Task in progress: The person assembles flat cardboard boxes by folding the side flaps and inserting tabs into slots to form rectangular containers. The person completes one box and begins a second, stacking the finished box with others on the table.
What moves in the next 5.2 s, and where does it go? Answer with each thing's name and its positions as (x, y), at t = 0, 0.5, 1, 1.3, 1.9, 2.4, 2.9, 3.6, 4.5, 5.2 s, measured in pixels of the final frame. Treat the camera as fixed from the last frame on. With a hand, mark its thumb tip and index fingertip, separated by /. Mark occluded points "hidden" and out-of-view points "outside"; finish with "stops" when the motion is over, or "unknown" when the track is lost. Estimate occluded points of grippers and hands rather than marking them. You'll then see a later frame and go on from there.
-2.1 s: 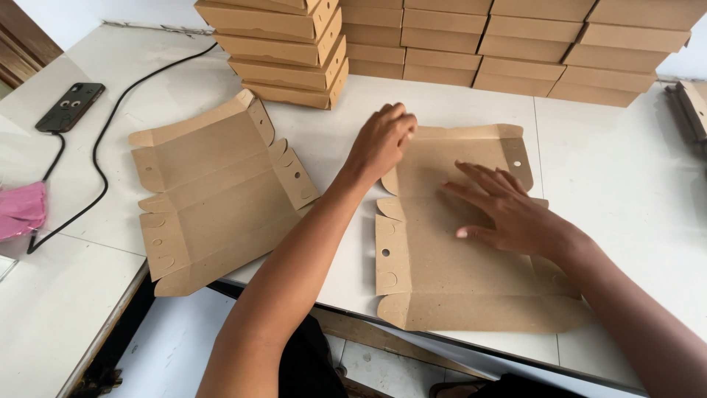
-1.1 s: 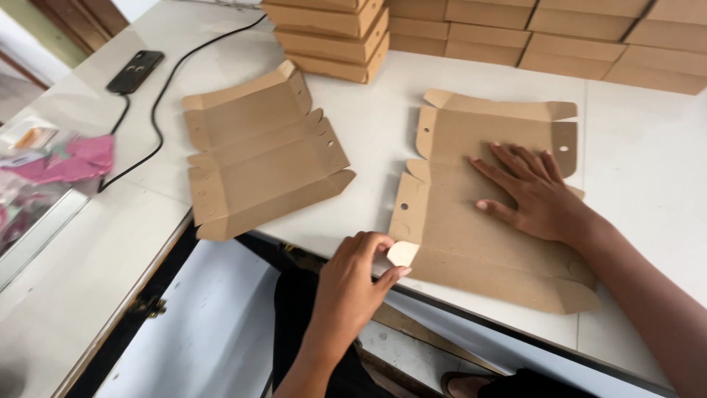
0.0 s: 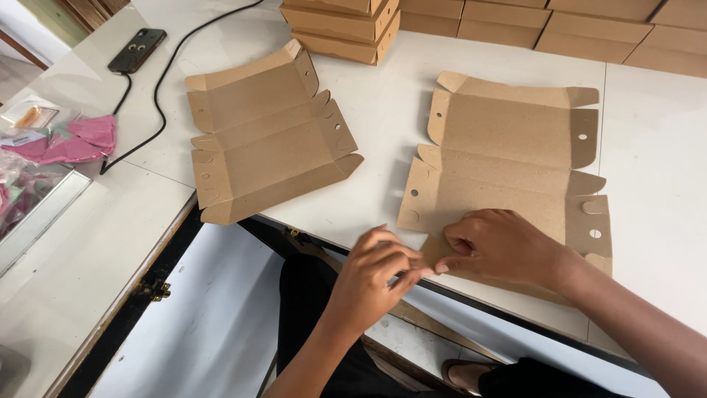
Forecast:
brown cardboard box blank: (508, 182) (513, 184) (505, 176) (503, 180) (506, 186) (513, 192) (515, 198) stops
left hand: (431, 276)/(416, 267) (429, 258)/(455, 222) (443, 254)/(444, 248) (435, 257)/(451, 245) (438, 261)/(450, 248) (457, 203)/(441, 172) (462, 211)/(458, 184) (465, 213)/(461, 182) (488, 162)/(475, 137) (497, 171)/(466, 144)
right hand: (432, 270)/(478, 254) (437, 270)/(482, 256) (446, 257)/(421, 202) (457, 217)/(445, 174) (465, 199)/(458, 174) (464, 208)/(461, 178) (463, 192)/(456, 168) (465, 170)/(452, 157) (485, 132)/(466, 125) (456, 125)/(451, 109)

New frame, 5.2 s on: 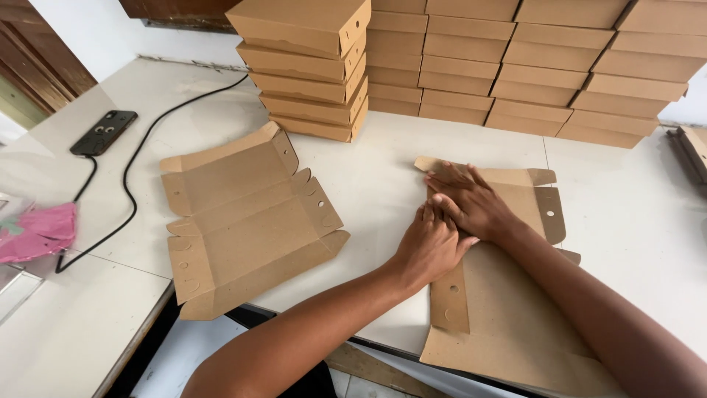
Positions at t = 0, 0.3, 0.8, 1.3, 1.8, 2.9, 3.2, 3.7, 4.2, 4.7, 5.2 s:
brown cardboard box blank: (499, 265) (497, 268) (495, 263) (499, 269) (503, 268) (515, 272) stops
left hand: (476, 240)/(443, 214) (478, 229)/(447, 219) (432, 175)/(445, 166) (452, 189)/(448, 179) (463, 189)/(459, 169) (525, 204)/(524, 188) (522, 207)/(525, 177) (526, 205)/(524, 193) stops
right hand: (432, 199)/(424, 182) (438, 194)/(433, 186) (444, 195)/(435, 185) (529, 179)/(559, 153) (530, 198)/(521, 182) (555, 201)/(545, 176) (546, 211)/(527, 203) (536, 201)/(533, 185) (550, 242)/(541, 225) (575, 271)/(573, 238) (552, 260)/(559, 233)

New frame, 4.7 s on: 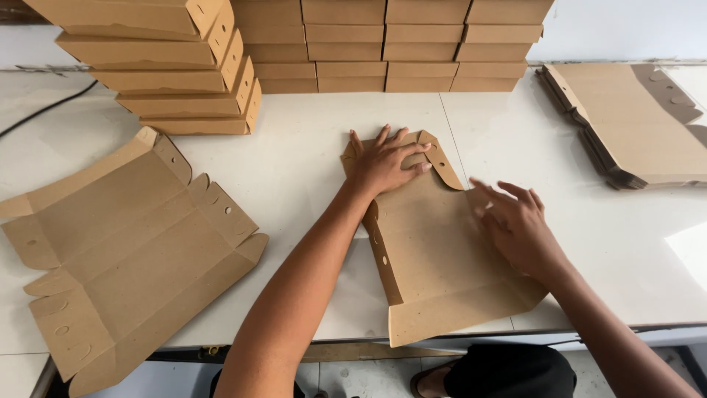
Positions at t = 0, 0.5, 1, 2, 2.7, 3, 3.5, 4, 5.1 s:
left hand: (428, 166)/(429, 153) (428, 163)/(428, 154) (427, 165)/(427, 154) (425, 165)/(427, 154) (426, 164)/(428, 150) (426, 165)/(428, 149) (425, 166)/(427, 149) (414, 145)/(420, 122) (400, 301)/(396, 265)
right hand: (480, 215)/(474, 184) (461, 208)/(463, 182) (469, 237)/(465, 214) (466, 244)/(472, 215) (517, 329)/(500, 289) (535, 320)/(540, 274) (509, 318)/(499, 290) (558, 369)/(552, 361) (501, 307)/(492, 237)

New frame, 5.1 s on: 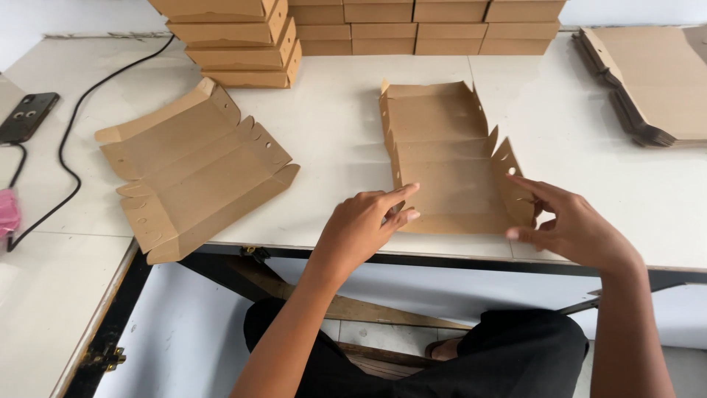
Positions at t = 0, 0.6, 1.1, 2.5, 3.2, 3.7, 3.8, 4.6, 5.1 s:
brown cardboard box blank: (447, 158) (442, 142) (443, 149) (419, 150) (400, 161) (397, 164) (399, 166) (396, 174) (390, 172)
left hand: (414, 215)/(414, 189) (403, 175)/(386, 183) (399, 190)/(392, 181) (397, 193)/(393, 202) (417, 209)/(391, 195) (440, 226)/(448, 200) (440, 230)/(448, 214) (433, 262)/(440, 239) (418, 242)/(437, 230)
right hand: (510, 236)/(508, 176) (406, 235)/(401, 191) (412, 206)/(405, 176) (403, 211)/(395, 182) (475, 210)/(475, 187) (456, 228)/(465, 198) (447, 231)/(456, 207) (433, 247)/(453, 244) (438, 240)/(452, 244)

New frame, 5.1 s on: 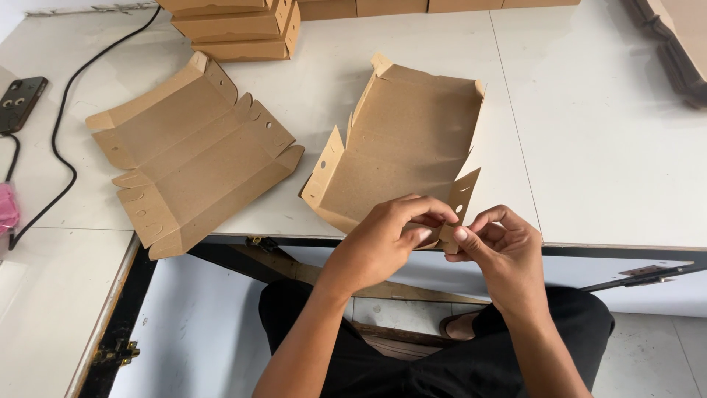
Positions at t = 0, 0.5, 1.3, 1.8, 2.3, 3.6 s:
brown cardboard box blank: (400, 155) (394, 157) (437, 153) (463, 137) (456, 127) (450, 127)
left hand: (433, 233)/(454, 219) (445, 233)/(464, 207) (370, 181)/(371, 178) (374, 145)/(381, 154) (382, 153)/(385, 156) (398, 162)/(376, 168)
right hand: (455, 229)/(470, 232) (446, 218)/(456, 209) (377, 144)/(373, 133) (404, 152)/(402, 145) (398, 161)/(394, 148) (402, 166)/(389, 164)

